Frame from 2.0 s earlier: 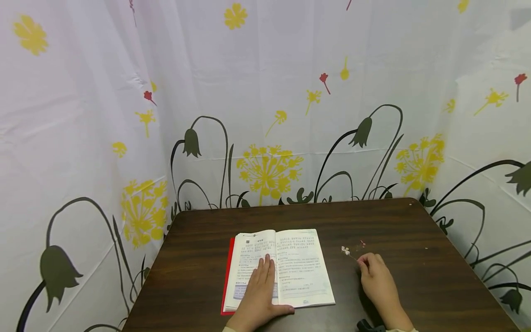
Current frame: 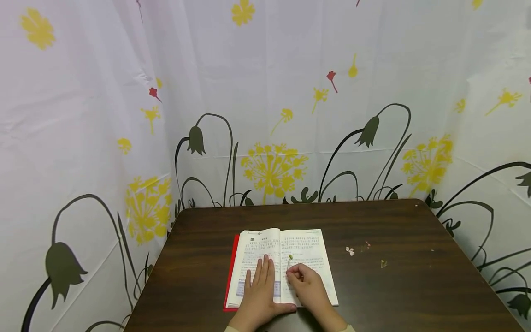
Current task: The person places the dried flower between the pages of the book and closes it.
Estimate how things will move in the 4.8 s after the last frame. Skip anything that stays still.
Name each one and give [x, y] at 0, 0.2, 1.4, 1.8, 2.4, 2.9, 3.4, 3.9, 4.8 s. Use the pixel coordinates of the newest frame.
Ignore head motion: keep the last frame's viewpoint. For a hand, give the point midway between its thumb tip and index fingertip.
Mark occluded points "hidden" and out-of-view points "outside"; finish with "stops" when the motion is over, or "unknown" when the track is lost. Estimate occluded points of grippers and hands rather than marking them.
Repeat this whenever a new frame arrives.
right hand: [276, 271] [275, 271] [280, 285] [310, 286] [316, 285] [313, 282] [311, 267] [310, 276] [279, 285]

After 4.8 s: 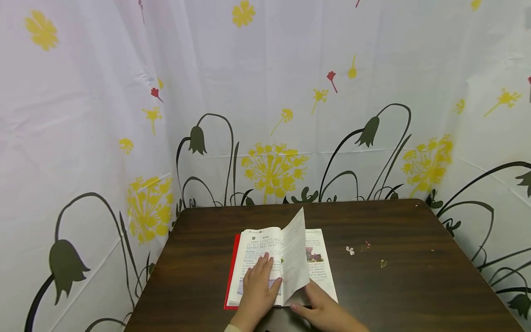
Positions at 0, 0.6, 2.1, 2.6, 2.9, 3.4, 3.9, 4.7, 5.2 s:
pale pink dried flower: [350, 250] [350, 250] [350, 250] [350, 250] [350, 250] [350, 250] [349, 258] stops
left hand: [267, 268] [262, 267] [279, 278] [284, 283] [280, 280] [278, 279] unknown
right hand: [279, 284] [270, 304] [271, 308] [282, 308] [293, 296] [341, 254] [340, 260] stops

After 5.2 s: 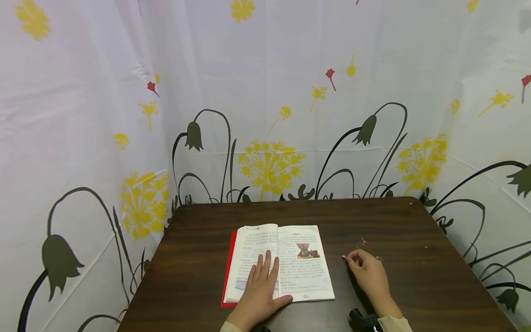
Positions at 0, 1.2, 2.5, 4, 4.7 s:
pale pink dried flower: [344, 257] [294, 265] [285, 263] stops
right hand: [336, 257] [283, 263] [300, 276] [301, 263] [300, 261]

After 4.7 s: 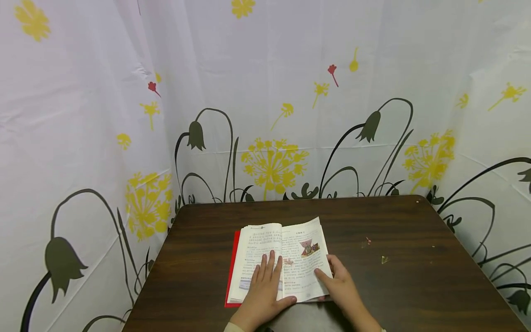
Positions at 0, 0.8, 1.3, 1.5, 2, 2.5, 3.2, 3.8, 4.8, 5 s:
right hand: [304, 261] [287, 268] [271, 293] [270, 295] [270, 297] [269, 299] [273, 295] [308, 271] [368, 256] [371, 258]

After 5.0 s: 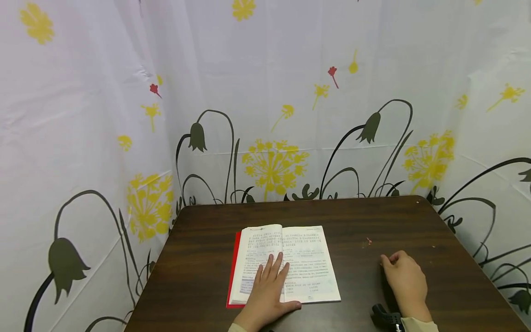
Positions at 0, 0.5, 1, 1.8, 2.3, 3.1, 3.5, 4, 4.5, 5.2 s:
small yellowish dried sprig: [382, 261] [381, 265] [380, 264] [332, 261] [293, 269] [290, 272] stops
right hand: [372, 259] [372, 264] [370, 261] [321, 257] [282, 260] [282, 263] [281, 263] [291, 270] [315, 283] [316, 282]

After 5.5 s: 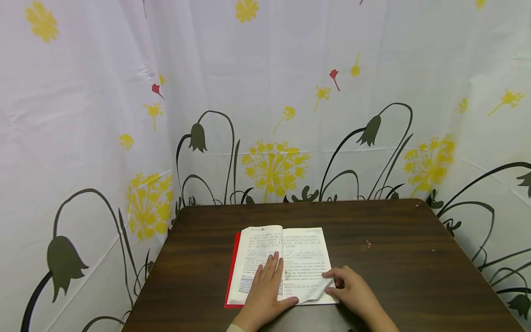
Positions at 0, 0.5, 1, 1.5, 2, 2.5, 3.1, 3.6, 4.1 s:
left hand: [279, 276] [279, 275] [259, 264] [257, 262] [255, 271] [278, 271] [281, 277] stops
right hand: [312, 282] [308, 263] [281, 282] [272, 300] [269, 302] [272, 303] [287, 297] [344, 241] [362, 245]

